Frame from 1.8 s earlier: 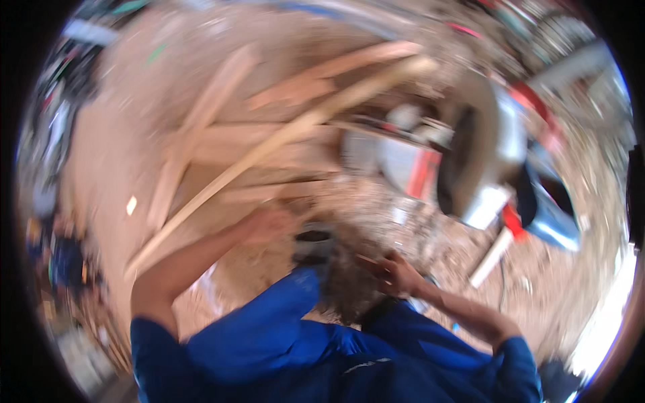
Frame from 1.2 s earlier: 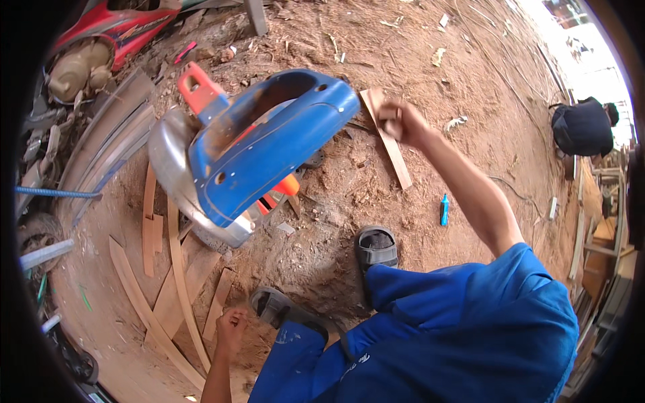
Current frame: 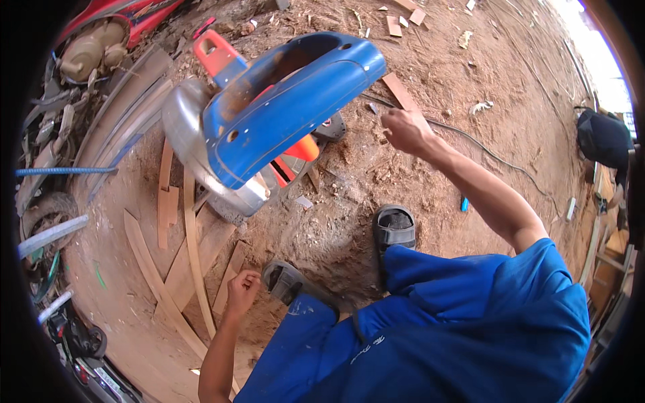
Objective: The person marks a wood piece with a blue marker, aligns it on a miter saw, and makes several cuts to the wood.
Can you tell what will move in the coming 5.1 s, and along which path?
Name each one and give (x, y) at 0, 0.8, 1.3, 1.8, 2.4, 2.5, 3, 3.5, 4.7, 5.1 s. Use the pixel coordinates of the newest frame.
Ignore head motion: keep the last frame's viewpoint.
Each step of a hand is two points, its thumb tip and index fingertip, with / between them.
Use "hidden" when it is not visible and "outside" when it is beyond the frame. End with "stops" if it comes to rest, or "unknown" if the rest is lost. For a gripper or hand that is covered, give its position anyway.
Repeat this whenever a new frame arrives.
short flat wood strip: (405, 101) (405, 101) (405, 101) (405, 101) (405, 101) (405, 101) (405, 101) (405, 101) (405, 101) (374, 189)
right hand: (391, 124)/(392, 128) (378, 107)/(375, 113) (406, 30)/(411, 35) (360, 128)/(360, 127) (395, 97)/(391, 91) (394, 94)/(390, 91) (397, 101)/(396, 87) (405, 105)/(401, 94) (419, 116)/(407, 99) (372, 170)/(373, 171)

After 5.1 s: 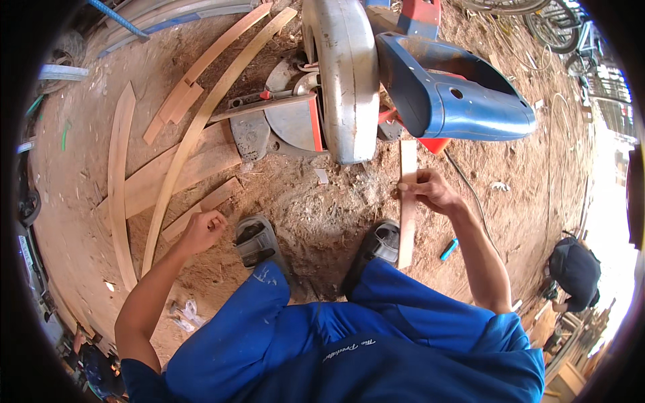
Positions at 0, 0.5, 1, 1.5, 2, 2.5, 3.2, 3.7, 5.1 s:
short flat wood strip: (408, 204) (357, 226) (356, 207) (364, 205) (362, 208) (362, 207) (360, 209) (356, 211) (367, 214)
left hand: (223, 226)/(222, 223) (223, 227)/(222, 223) (223, 226)/(222, 223) (226, 227)/(217, 227) (227, 229)/(206, 234) (228, 228)/(208, 234) stops
right hand: (402, 185)/(399, 186) (366, 256)/(352, 249) (366, 231)/(354, 226) (367, 231)/(377, 234) (369, 233)/(377, 238) (368, 232)/(377, 236) (370, 230)/(375, 233) (374, 226)/(372, 217) (381, 221)/(374, 200)

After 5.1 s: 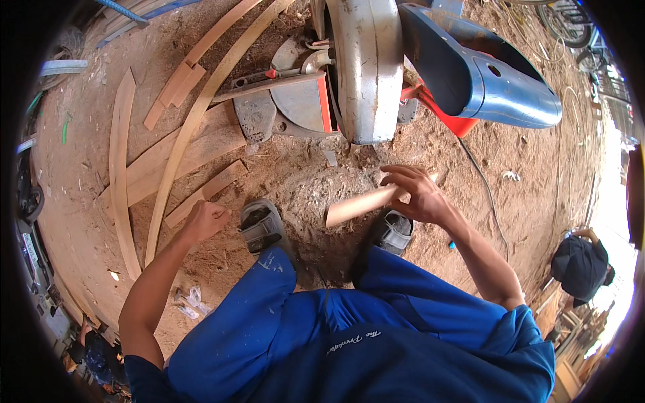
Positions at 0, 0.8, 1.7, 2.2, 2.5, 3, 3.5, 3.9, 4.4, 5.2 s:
short flat wood strip: (379, 198) (376, 205) (368, 216) (361, 218) (361, 217) (344, 204) (346, 204) (348, 207) (433, 188) (431, 176)
blue marker: (453, 245) (453, 245) (453, 245) (453, 245) (453, 245) (453, 245) (453, 245) (453, 245) (453, 245) (463, 206)
left hand: (229, 212)/(216, 219) (228, 211)/(214, 218) (225, 210)/(207, 215) (225, 209)/(207, 215) (224, 210)/(207, 215) (222, 210)/(205, 215) (266, 222)/(271, 224) (288, 212)/(292, 216) (391, 175)/(384, 183) (395, 167)/(404, 144)
right hand: (393, 206)/(385, 183) (387, 206)/(376, 190) (376, 209)/(359, 193) (379, 208)/(360, 192) (376, 209)/(362, 188) (366, 208)/(356, 186) (348, 214)/(343, 195) (354, 216)/(354, 192) (468, 233)/(474, 242) (447, 207)/(454, 204)

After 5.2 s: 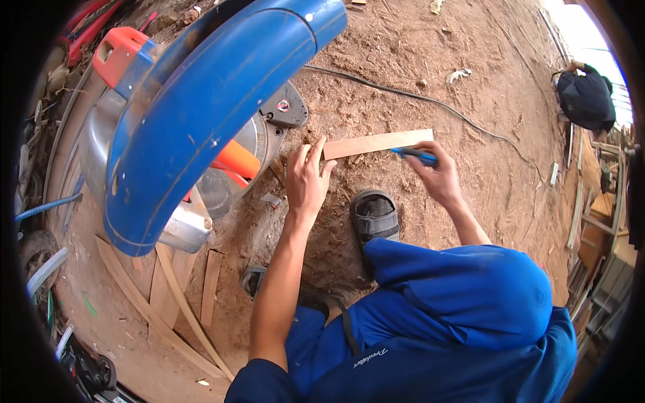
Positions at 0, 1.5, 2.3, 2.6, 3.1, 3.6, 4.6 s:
short flat wood strip: (371, 144) (372, 142) (373, 143) (374, 144) (373, 145) (374, 144) (387, 144)
blue marker: (415, 154) (362, 155) (443, 146) (442, 147) (444, 149) (445, 149) (470, 121)
left hand: (332, 162)/(322, 138) (331, 158)/(324, 140) (391, 157)/(390, 137) (385, 149)/(390, 140) (386, 148)/(391, 139) (385, 149)/(391, 140) (372, 145)/(376, 139)
right hand: (409, 160)/(415, 150) (360, 159)/(364, 148) (440, 144)/(445, 142) (440, 143)/(443, 142) (442, 146)/(443, 145) (444, 146)/(447, 144) (447, 126)/(469, 112)

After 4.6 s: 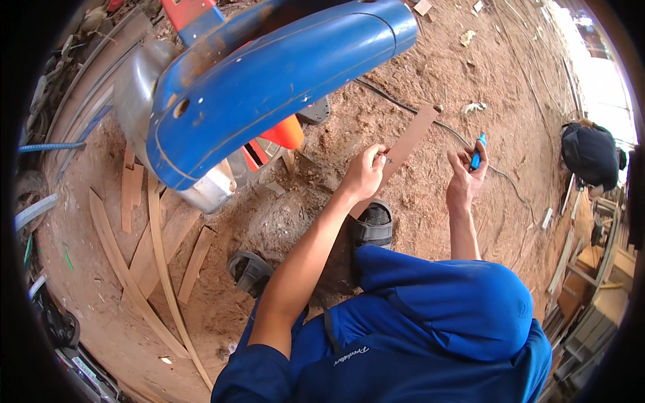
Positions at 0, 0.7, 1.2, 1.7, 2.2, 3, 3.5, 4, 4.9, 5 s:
short flat wood strip: (395, 159) (408, 169) (440, 128) (425, 116) stops
short flat wood strip: (195, 264) (195, 264) (195, 264) (195, 264) (201, 255) (312, 210) (349, 171) (346, 180) (340, 187) (340, 187)
blue marker: (478, 152) (446, 145) (444, 147) (443, 148) (425, 142) (433, 137) (429, 169) (420, 168) stops
left hand: (383, 156)/(387, 151) (400, 170)/(403, 159) (381, 173)/(386, 170) (250, 258)/(250, 254) (201, 291)/(186, 278) (293, 235)/(274, 217) (350, 185)/(349, 162) (385, 174)/(386, 155) (373, 181)/(376, 162) (372, 178)/(377, 161)
right hand: (456, 153)/(478, 143) (423, 155)/(446, 133) (469, 125)/(478, 117) (429, 148)/(441, 133) (410, 149)/(423, 127) (439, 140)/(435, 127) (428, 170)/(430, 163) (427, 169)/(422, 165) (418, 172)/(422, 166) (416, 173)/(422, 167)

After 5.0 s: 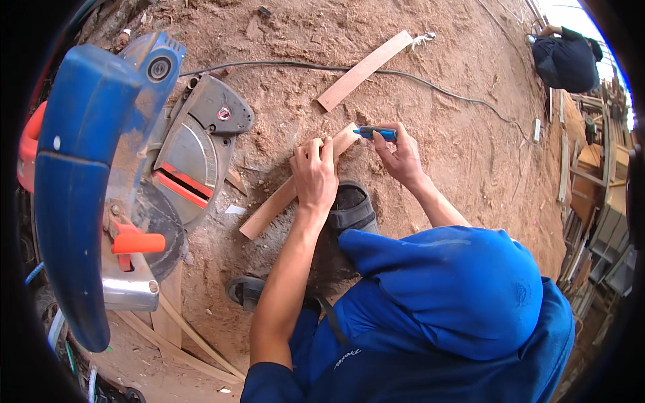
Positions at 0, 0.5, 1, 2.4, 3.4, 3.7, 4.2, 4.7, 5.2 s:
short flat wood strip: (299, 181) (299, 181) (298, 182) (324, 124) (329, 121) (329, 120) (331, 120) (334, 119) (324, 133)
blue marker: (376, 133) (372, 132) (371, 134) (320, 143) (307, 148) (307, 151) (312, 146) (317, 145) (397, 87)
left hand: (330, 158)/(329, 139) (331, 159)/(329, 140) (333, 161)/(328, 140) (290, 158)/(275, 139) (291, 153)/(278, 134) (291, 154)/(279, 134) (293, 153)/(278, 134) (292, 153)/(279, 135) (278, 184)/(263, 163)
right hand: (375, 137)/(380, 127) (370, 138)/(377, 128) (370, 139)/(377, 129) (321, 151)/(324, 137) (308, 158)/(308, 141) (307, 161)/(308, 143) (311, 155)/(316, 139) (314, 150)/(321, 135) (393, 92)/(395, 80)

